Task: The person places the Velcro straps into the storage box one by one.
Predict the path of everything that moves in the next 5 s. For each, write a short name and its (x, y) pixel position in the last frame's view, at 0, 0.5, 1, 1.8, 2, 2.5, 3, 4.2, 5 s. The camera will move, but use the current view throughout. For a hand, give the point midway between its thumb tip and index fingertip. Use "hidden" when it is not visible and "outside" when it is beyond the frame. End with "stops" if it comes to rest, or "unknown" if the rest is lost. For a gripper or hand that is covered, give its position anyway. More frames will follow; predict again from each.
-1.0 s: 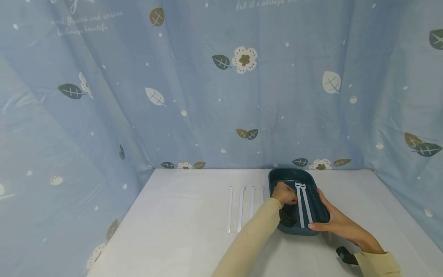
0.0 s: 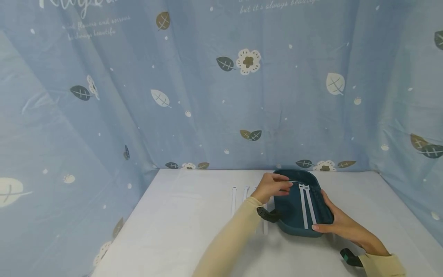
left hand: (292, 184) (270, 179) (245, 177) (226, 182) (225, 184) (224, 188) (227, 193) (229, 201) (232, 205)

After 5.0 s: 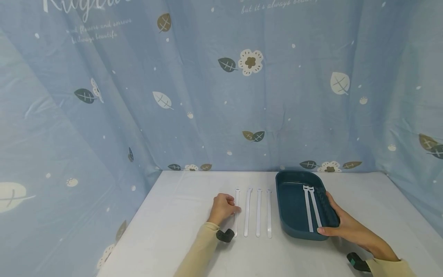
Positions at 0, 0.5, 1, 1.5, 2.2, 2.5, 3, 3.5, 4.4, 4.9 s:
white Velcro strap: (237, 212) (235, 212) (234, 211) (234, 210) (235, 206) (236, 204) (240, 202) (244, 198) (257, 192) (269, 191)
left hand: (236, 207) (234, 208) (232, 207) (231, 205) (232, 202) (234, 200) (238, 197) (242, 193) (256, 187) (268, 185)

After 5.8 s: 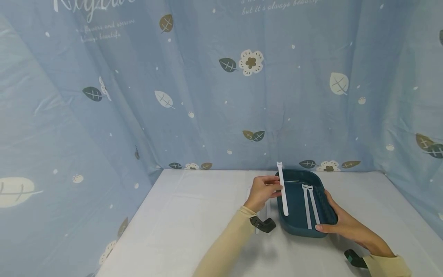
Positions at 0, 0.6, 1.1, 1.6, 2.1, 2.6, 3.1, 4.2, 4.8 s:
white Velcro strap: (282, 189) (288, 189) (292, 191) (296, 194) (298, 196) (300, 198) (303, 199) (304, 203) (304, 205)
left hand: (282, 184) (288, 185) (292, 187) (295, 190) (297, 191) (300, 193) (302, 195) (302, 199) (303, 202)

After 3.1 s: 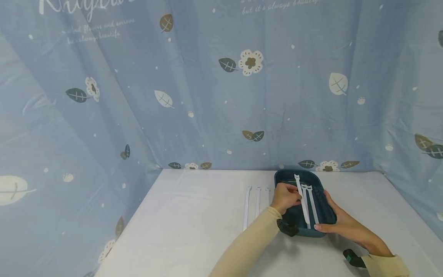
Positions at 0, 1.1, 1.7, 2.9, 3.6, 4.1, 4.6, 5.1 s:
left hand: (301, 195) (302, 199) (302, 202) (303, 203) (304, 199) (301, 194) (295, 189) (279, 184)

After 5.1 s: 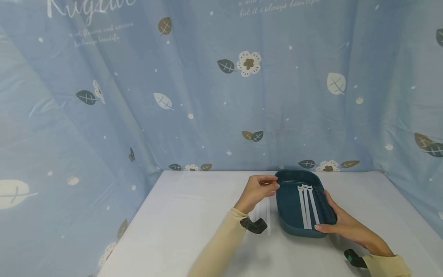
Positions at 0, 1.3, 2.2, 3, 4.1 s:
left hand: (279, 184) (240, 184) (239, 195) (244, 203) (246, 209)

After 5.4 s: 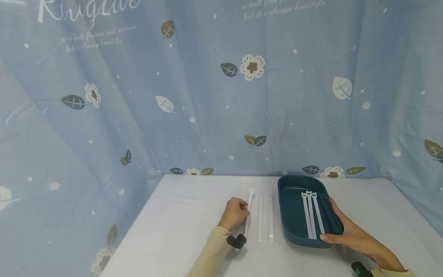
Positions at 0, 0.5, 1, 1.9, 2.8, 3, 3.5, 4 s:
white Velcro strap: (248, 214) (251, 213) (251, 210) (255, 206) (265, 201) (268, 199) (275, 198) (283, 196)
left hand: (246, 211) (249, 209) (250, 207) (253, 203) (264, 197) (267, 196) (275, 194) (283, 193)

